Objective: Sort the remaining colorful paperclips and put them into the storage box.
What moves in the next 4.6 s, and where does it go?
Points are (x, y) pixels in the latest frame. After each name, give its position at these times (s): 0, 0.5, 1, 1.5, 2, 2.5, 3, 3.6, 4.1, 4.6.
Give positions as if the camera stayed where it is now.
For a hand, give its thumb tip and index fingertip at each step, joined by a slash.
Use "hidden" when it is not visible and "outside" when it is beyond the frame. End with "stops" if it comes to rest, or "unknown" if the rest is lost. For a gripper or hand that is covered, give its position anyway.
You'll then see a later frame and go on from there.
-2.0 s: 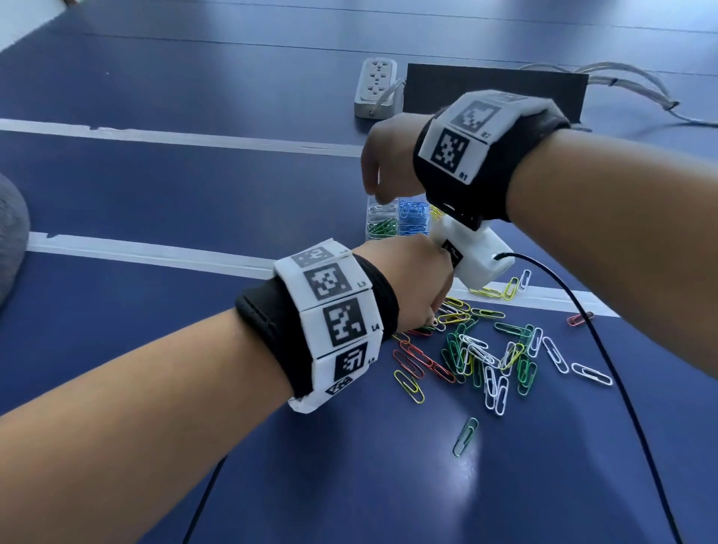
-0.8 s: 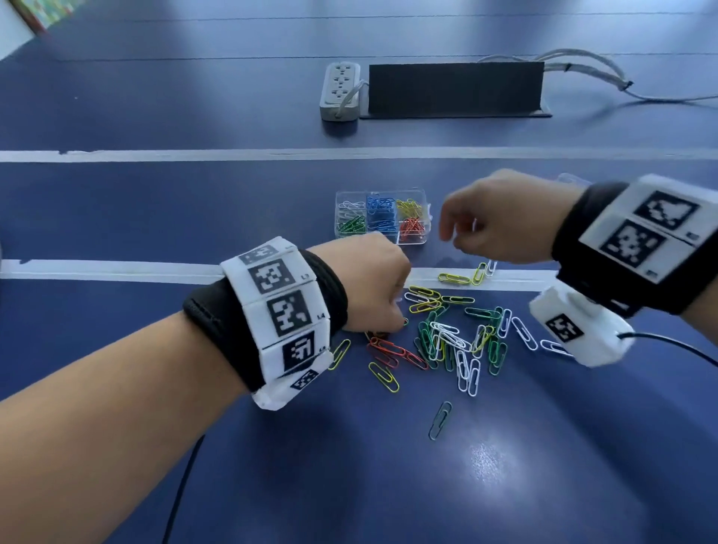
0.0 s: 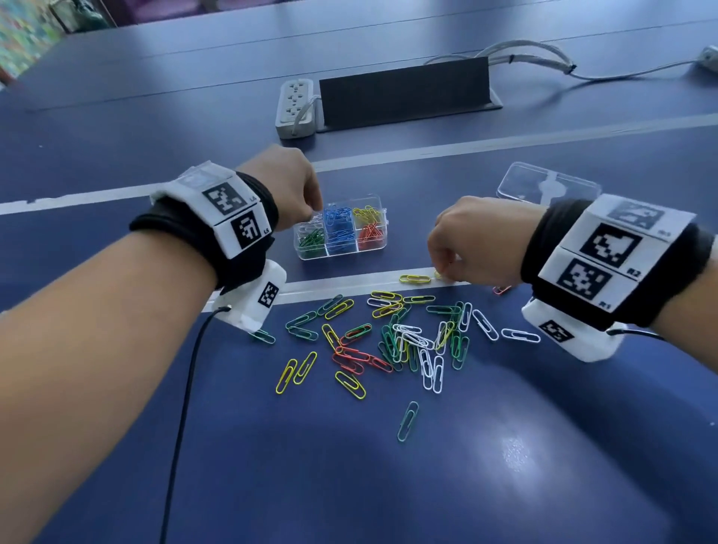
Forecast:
left hand: (311, 203)/(324, 204) (308, 203)/(325, 193) (307, 198)/(322, 199) (302, 287)/(300, 285) (323, 316)/(319, 304) (305, 320)/(296, 324) (281, 310)/(302, 305) (275, 338)/(276, 317) (264, 311)/(256, 315) (297, 313)/(294, 331)
right hand: (441, 259)/(438, 268) (428, 245)/(420, 259) (399, 273)/(408, 266) (401, 284)/(416, 284) (397, 272)/(388, 276) (395, 267)/(382, 286) (368, 284)/(370, 280) (373, 281)/(393, 288) (387, 260)/(381, 258) (403, 227)/(382, 254)

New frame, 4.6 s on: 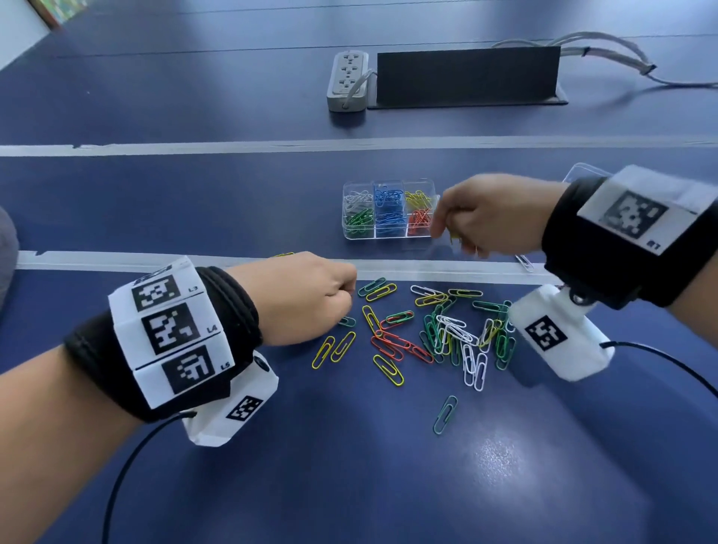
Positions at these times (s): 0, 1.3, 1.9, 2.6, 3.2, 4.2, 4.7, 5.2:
green paperclip: (343, 321) (328, 316) hidden hidden hidden hidden hidden hidden
left hand: (340, 290)/(338, 308) (329, 312)/(317, 315) (348, 227)/(348, 233) (374, 208)/(385, 203) (347, 197)/(371, 183) (363, 212)/(360, 213) (294, 262)/(294, 261) (297, 268)/(303, 290)
right hand: (458, 215)/(432, 241) (435, 171)/(419, 180) (469, 245)/(473, 235) (449, 293)/(436, 277) (459, 275)/(436, 271) (372, 278)/(383, 274) (372, 264)/(412, 283) (365, 278)/(371, 281)

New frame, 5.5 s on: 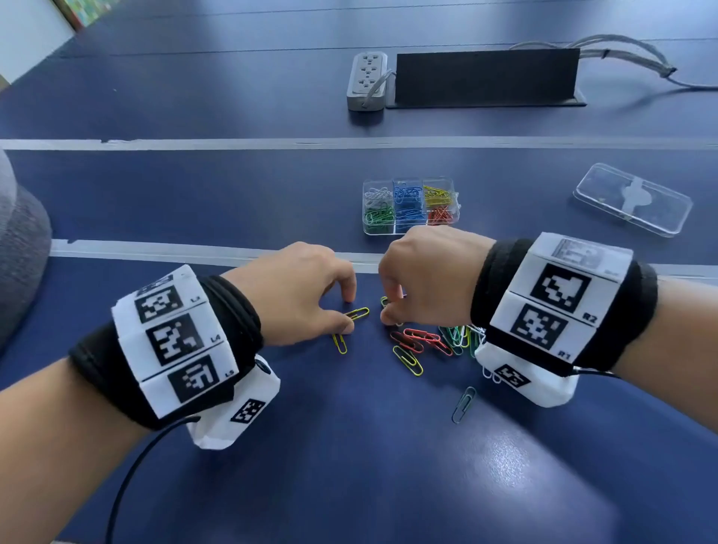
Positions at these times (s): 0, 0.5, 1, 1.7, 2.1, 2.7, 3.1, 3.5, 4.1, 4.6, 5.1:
yellow paperclip: (355, 314) (350, 306) (364, 259) (386, 182) hidden hidden hidden hidden hidden hidden hidden
left hand: (361, 323)/(353, 305) (345, 296)/(362, 300) (370, 255)/(391, 262) (383, 179)/(407, 182) (404, 166)/(423, 167) (427, 168)/(452, 166) (434, 172)/(458, 172) (452, 173)/(466, 171) (359, 341)/(377, 320) (345, 339)/(354, 336) (340, 331)/(344, 337)
right hand: (372, 312)/(389, 292) (420, 197)/(429, 205) (433, 182)/(423, 168) (438, 180)/(419, 169) (443, 171)/(422, 167) (492, 165)/(462, 165) (540, 211)/(510, 221) (508, 254)/(486, 264) (441, 277)/(434, 286) (510, 278)/(502, 297) (502, 312)/(491, 319)

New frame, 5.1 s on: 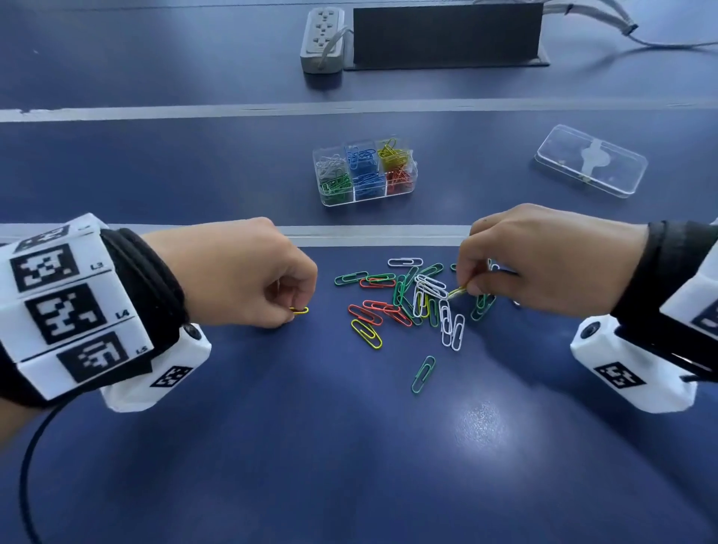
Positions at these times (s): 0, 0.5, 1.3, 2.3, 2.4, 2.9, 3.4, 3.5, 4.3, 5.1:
left hand: (296, 307)/(298, 313) (377, 269)/(374, 290) (420, 297)/(411, 293) (386, 260)/(387, 267) (384, 254)/(383, 268) (364, 142)/(382, 142) (391, 144)/(413, 124) (387, 142)/(411, 113) (365, 203)/(363, 121) (358, 207)/(371, 145)
right hand: (462, 279)/(452, 287) (449, 285)/(437, 288) (445, 277)/(426, 299) (410, 302)/(445, 285) (410, 301)/(443, 286) (416, 249)/(441, 230) (421, 133)/(434, 138) (415, 120)/(425, 127) (383, 142)/(366, 135) (391, 139)/(394, 148)

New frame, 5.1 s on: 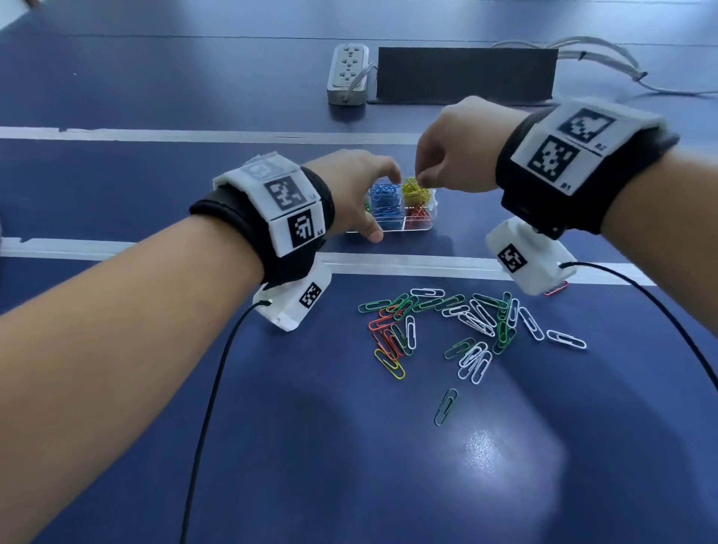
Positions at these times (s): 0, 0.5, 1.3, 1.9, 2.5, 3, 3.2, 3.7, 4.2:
left hand: (382, 237)/(395, 178) (410, 291)/(405, 287) (426, 310)/(424, 315) (448, 279)/(449, 288) (465, 300)/(446, 299) (490, 290)/(468, 301) (483, 291)/(481, 304) (491, 323)/(486, 310) (471, 284)/(464, 279)
right hand: (417, 175)/(418, 182) (411, 285)/(417, 285) (491, 223)/(469, 239) (501, 269)/(519, 266) (531, 304)/(544, 322) (540, 306)/(581, 326) (545, 290)/(602, 312) (547, 341)/(562, 339) (548, 323)/(574, 330)

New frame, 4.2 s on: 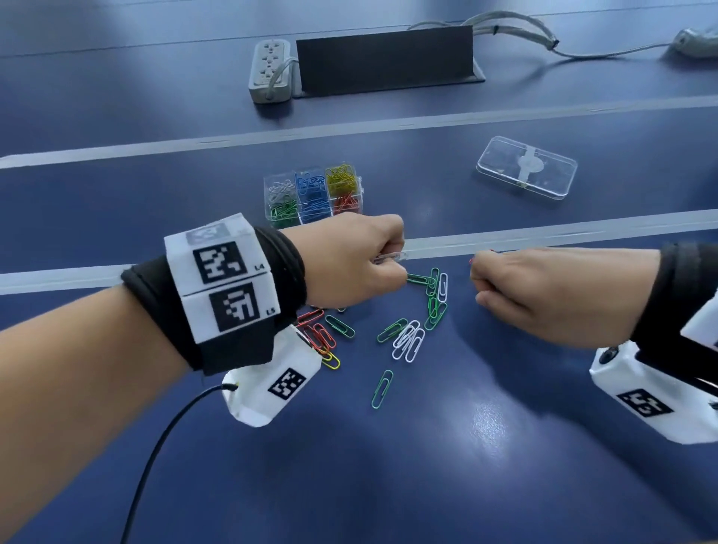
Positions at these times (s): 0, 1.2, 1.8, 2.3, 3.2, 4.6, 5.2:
left hand: (394, 265)/(383, 261) (280, 181)/(299, 171) (289, 165)/(303, 168) (280, 175)/(295, 172) (274, 190)/(264, 169) (252, 249)/(265, 177) (286, 250)/(275, 232)
right hand: (472, 293)/(496, 296) (459, 271)/(435, 283) (467, 254)/(448, 273) (444, 274)/(440, 280) (311, 158)/(294, 184) (292, 149)/(287, 164) (313, 191)/(303, 211)

